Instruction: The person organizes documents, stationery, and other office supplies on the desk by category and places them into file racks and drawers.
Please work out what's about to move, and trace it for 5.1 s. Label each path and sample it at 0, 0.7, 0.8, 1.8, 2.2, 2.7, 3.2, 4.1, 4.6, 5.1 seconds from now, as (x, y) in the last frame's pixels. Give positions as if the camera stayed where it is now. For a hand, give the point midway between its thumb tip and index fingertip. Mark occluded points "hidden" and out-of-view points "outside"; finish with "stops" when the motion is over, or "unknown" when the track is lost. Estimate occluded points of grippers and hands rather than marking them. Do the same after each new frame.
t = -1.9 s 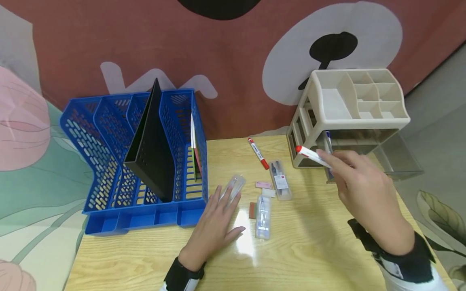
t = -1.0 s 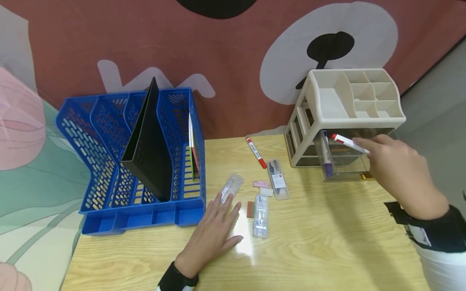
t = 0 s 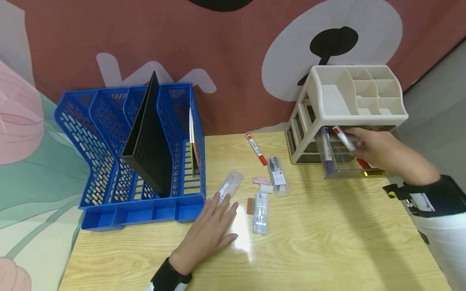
white marker with red cap: (350, 145) (339, 147) stops
left hand: (239, 221) (234, 217) (233, 217) (239, 206) (240, 203) (244, 200) (247, 197) (246, 194) unknown
right hand: (350, 142) (339, 141) (340, 140) (320, 145) (294, 151) (274, 148) (266, 146) (258, 148) (253, 147) (251, 152)

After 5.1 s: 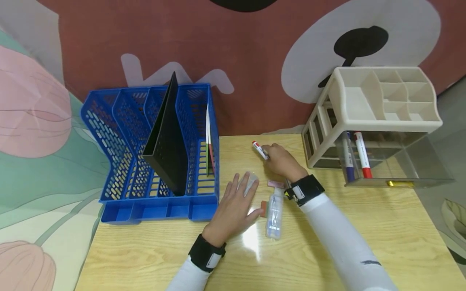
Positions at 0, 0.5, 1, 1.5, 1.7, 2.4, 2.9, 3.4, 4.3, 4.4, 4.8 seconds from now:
white marker with red cap: (263, 153) (272, 161) (280, 170) (291, 179) (302, 184) (368, 166) (391, 149) (388, 144) (381, 154) (380, 153) (386, 153)
left hand: (262, 196) (265, 199) (268, 205) (269, 207) (270, 210) (268, 220) (266, 223) (263, 223) (256, 223) (255, 223) (254, 220)
right hand: (266, 154) (273, 163) (285, 173) (301, 183) (315, 188) (388, 171) (404, 153) (401, 148) (380, 149) (380, 148) (394, 152)

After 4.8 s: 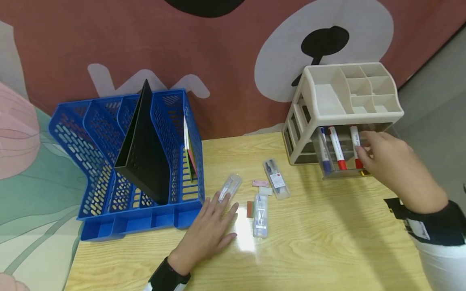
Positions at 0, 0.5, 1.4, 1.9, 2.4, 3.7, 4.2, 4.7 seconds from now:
clear drawer with gold handle: (352, 156) (352, 156) (352, 156) (360, 149) (364, 144) (350, 131) stops
left hand: (239, 221) (244, 218) (272, 222) (277, 234) (273, 233) (244, 227) (235, 225) (232, 224)
right hand: (363, 144) (379, 156) (388, 177) unknown

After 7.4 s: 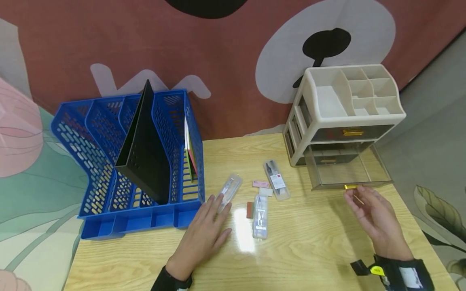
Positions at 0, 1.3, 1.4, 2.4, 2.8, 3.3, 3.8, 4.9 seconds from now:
orange-brown and green eraser: (250, 210) (250, 210) (250, 210) hidden hidden (242, 203) (263, 201) (337, 163)
left hand: (232, 218) (235, 208) (235, 207) (232, 206) (231, 206) (230, 207) (230, 208) (246, 219)

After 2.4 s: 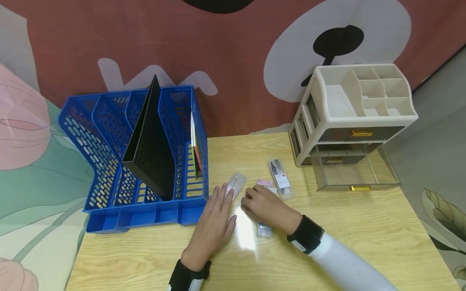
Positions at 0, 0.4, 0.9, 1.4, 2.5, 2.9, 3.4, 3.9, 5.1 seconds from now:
orange-brown and green eraser: hidden hidden (246, 202) (268, 200) (345, 164) (333, 162) (329, 163) stops
left hand: (236, 204) (235, 204) (235, 205) (235, 206) (250, 218) (255, 221) unknown
right hand: (245, 207) (247, 209) (247, 202) (270, 204) (340, 165) (332, 163) (327, 165) (328, 163) (269, 176)

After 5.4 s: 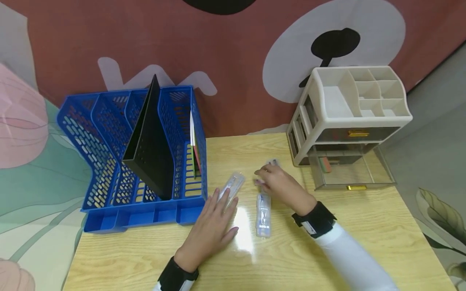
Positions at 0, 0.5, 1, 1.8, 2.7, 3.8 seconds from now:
pink eraser: (260, 182) hidden hidden hidden (280, 182) (346, 164)
right hand: (259, 180) (257, 183) (251, 179) (256, 181) (286, 190) (342, 163)

